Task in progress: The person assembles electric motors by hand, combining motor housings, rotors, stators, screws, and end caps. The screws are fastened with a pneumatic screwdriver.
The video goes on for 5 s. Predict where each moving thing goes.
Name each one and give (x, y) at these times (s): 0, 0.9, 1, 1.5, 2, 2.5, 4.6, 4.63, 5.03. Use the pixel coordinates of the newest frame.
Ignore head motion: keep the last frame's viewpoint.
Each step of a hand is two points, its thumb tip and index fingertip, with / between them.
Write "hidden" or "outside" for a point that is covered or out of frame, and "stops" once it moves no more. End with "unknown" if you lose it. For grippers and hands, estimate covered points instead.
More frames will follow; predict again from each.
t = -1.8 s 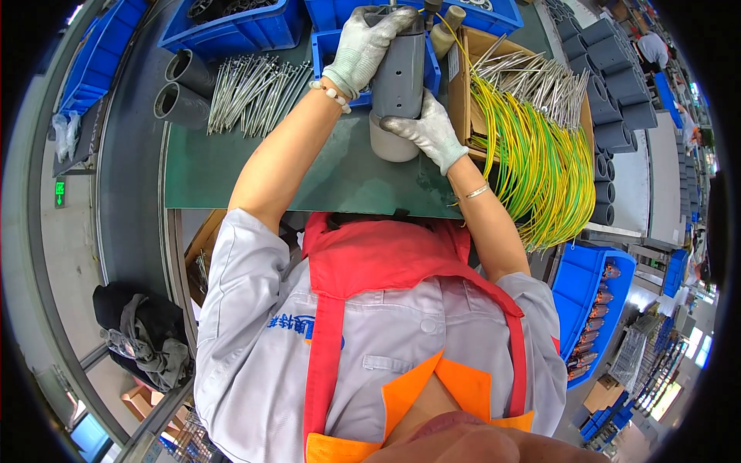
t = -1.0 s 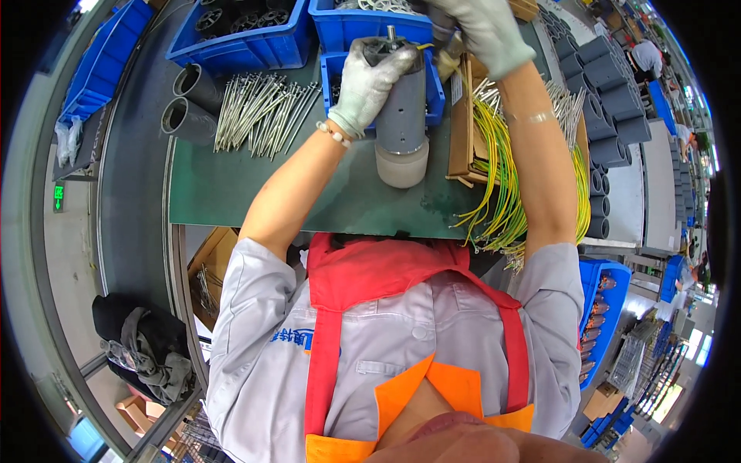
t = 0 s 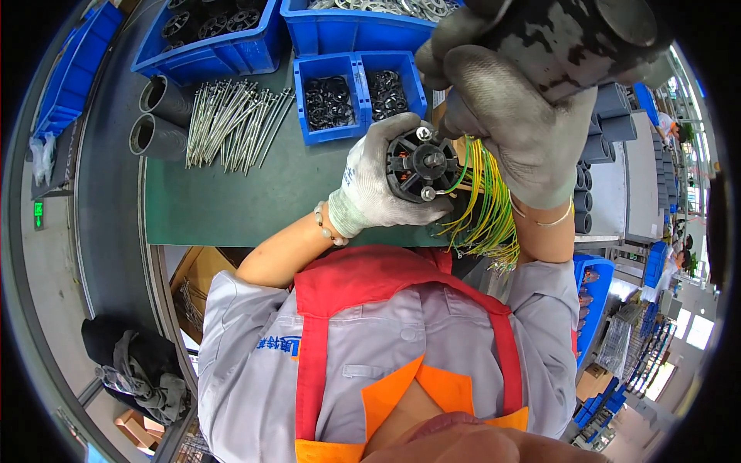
grey motor assembly with black end cap: (420, 166) (422, 164) (423, 163) (428, 163) (428, 165) (430, 169) (419, 119) (417, 122) (424, 159)
black pneumatic screwdriver: (544, 58) (541, 50) (563, 50) (600, 189) (607, 209) (605, 217) outside outside (572, 79)
left hand: (439, 211)/(411, 124) (443, 207)/(414, 119) (444, 208)/(417, 119) (449, 210)/(420, 117) (449, 207)/(424, 121) (450, 213)/(427, 122) (448, 135)/(421, 54) (448, 142)/(422, 58) (442, 205)/(418, 114)
right hand: (432, 74)/outside (445, 79)/(456, 11) (460, 79)/outside (466, 238)/(538, 60) (467, 227)/(526, 104) (470, 273)/(506, 144) unknown

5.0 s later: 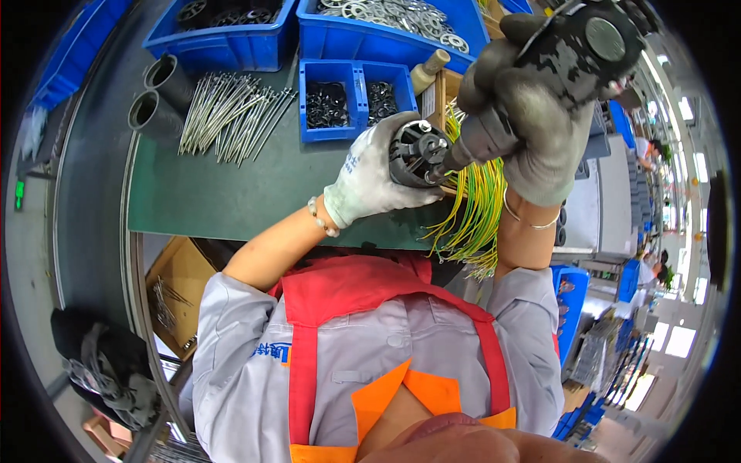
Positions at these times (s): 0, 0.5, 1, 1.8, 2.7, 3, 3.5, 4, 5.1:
grey motor assembly with black end cap: (418, 155) (414, 162) (411, 161) (406, 157) (443, 160) (419, 174) (466, 210) (436, 230) (425, 229)
black pneumatic screwdriver: (550, 81) (570, 71) (520, 50) (499, 50) hidden hidden (464, 7) stops
silver spoked end cap: hidden hidden hidden hidden (382, 184) (376, 184) (366, 184) (287, 174) (288, 192)
left hand: (433, 198)/(414, 115) (420, 206)/(411, 120) (422, 207)/(404, 121) (414, 204)/(398, 115) (365, 220)/(341, 157) (370, 223)/(341, 153) (373, 211)/(355, 150) (298, 162)/(289, 111) (332, 147)/(333, 136)
right hand: (500, 85)/(491, 22) (598, 11)/outside (477, 43)/(464, 31) outside (410, 191)/(434, 130) (383, 204)/(416, 137) (439, 240)/(480, 171) (405, 255)/(417, 228) (396, 261)/(403, 231)

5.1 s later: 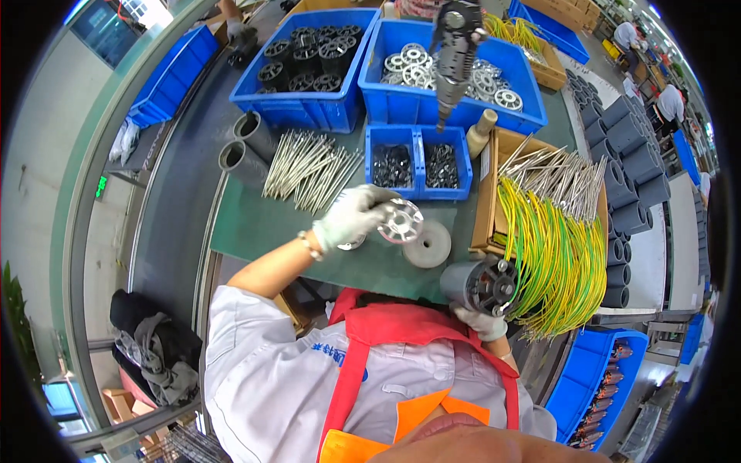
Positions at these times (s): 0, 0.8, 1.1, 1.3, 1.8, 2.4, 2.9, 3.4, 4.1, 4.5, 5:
grey motor assembly with black end cap: (478, 286) (482, 283) (478, 280) (478, 279) (487, 279) (490, 280) (484, 291) (482, 290) (496, 267) (460, 237) (462, 240)
silver spoked end cap: (351, 240) (353, 216) (317, 193) (294, 179) (242, 147) (235, 150) stops
silver spoked end cap: (401, 220) (420, 236) (420, 236) (420, 236) (420, 236) (420, 236) (421, 234) (426, 244) (434, 242) (426, 247) hidden
left hand: (390, 205)/(393, 195) (360, 237)/(338, 200) (404, 238)/(433, 223) (406, 235)/(434, 219) (260, 156)/(225, 145) (253, 152)/(217, 146) (422, 263)/(416, 212) (423, 276)/(428, 221) (441, 267)/(428, 221) (443, 269)/(421, 211) (440, 270)/(417, 206)
right hand: (447, 314)/(457, 286) (456, 303)/(458, 281) (451, 305)/(455, 281) (449, 302)/(451, 278) (461, 298)/(464, 282) (460, 303)/(474, 273) (450, 315)/(455, 288) (444, 310)/(482, 256) (469, 300)/(530, 222) (426, 259)/(462, 200) (420, 263)/(464, 200)

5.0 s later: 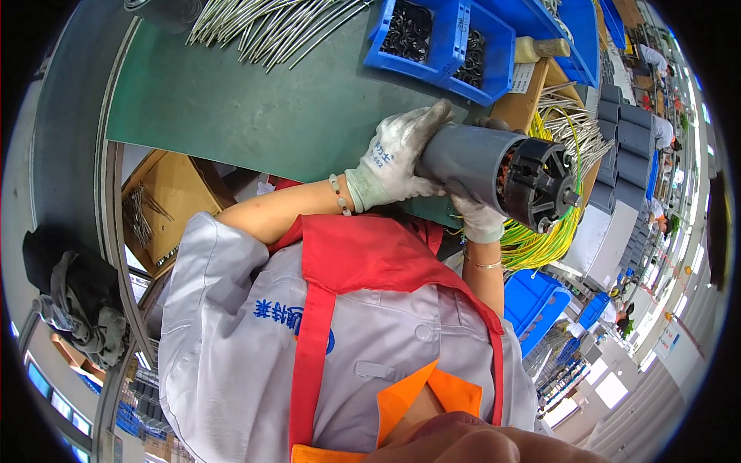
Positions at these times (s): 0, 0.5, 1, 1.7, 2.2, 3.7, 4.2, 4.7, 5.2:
grey motor assembly with black end cap: (496, 174) (496, 171) (527, 194) (531, 209) (522, 199) (519, 183) (523, 194) (529, 202) (524, 203)
left hand: (442, 189)/(446, 102) (451, 199)/(446, 112) (495, 241)/(556, 145) (525, 220)/(554, 148) (511, 225)/(559, 137) (497, 243)/(535, 136) (519, 248)/(545, 159) (526, 252)/(548, 167) (524, 253)/(540, 165)
right hand: (434, 185)/(513, 126) (436, 192)/(496, 128) (521, 251)/(548, 231) (520, 246)/(544, 236) (523, 252)/(550, 231) (500, 252)/(529, 221) (573, 220)/(591, 198) (554, 193)/(559, 171) (546, 195)/(558, 161)

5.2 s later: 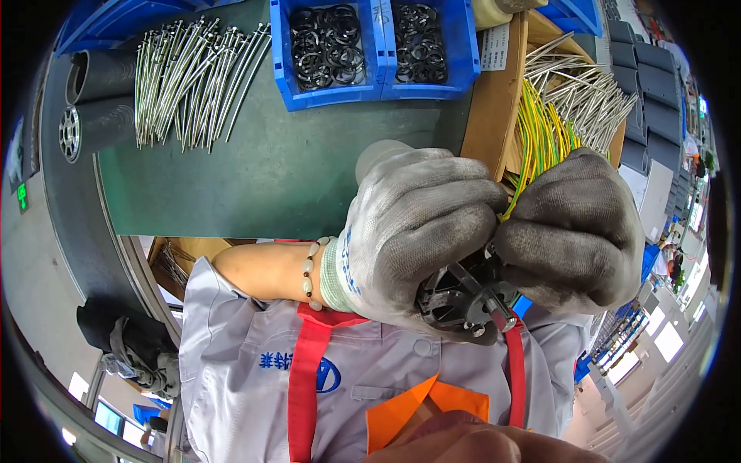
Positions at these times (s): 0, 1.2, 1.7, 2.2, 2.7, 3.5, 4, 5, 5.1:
grey motor assembly with black end cap: (463, 289) (459, 198) (454, 209) (456, 205) (453, 201) (455, 194) hidden (439, 70) (438, 73)
left hand: (482, 325)/(495, 225) (470, 237)/(467, 151) (472, 250)/(463, 153) (473, 246)/(471, 146) (467, 240)/(470, 147) (465, 229)/(471, 135) (405, 164)/(423, 126) (513, 13)/outside (514, 15)/outside

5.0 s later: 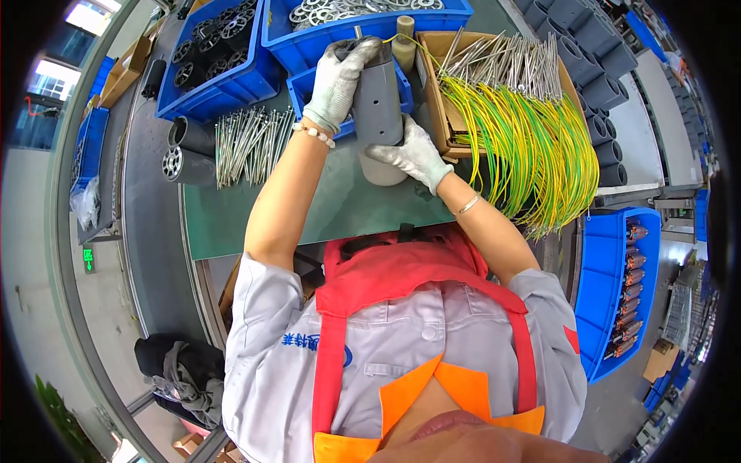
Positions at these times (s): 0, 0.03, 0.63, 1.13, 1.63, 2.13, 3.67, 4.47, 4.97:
grey motor assembly with black end cap: (376, 95) (376, 96) (376, 98) (374, 97) (376, 100) (372, 101) (389, 138) (377, 155) (370, 166)
black pneumatic screwdriver: hidden hidden (303, 38) (303, 38) (303, 38) (303, 38) outside (263, 44) (313, 2)
left hand: (372, 44)/(359, 43) (373, 45)/(360, 43) (376, 46)/(360, 46) (372, 48)/(357, 46) (378, 51)/(360, 47) (383, 61)/(360, 52) (419, 173)/(372, 105) (389, 189)/(391, 145) (404, 182)/(372, 124)
right hand: (369, 153)/(386, 118) (368, 153)/(384, 118) (366, 154)/(385, 117) (369, 154)/(385, 118) (368, 155)/(384, 119) (392, 123)/(443, 60) outside (311, 126)/(308, 35) (287, 50)/outside

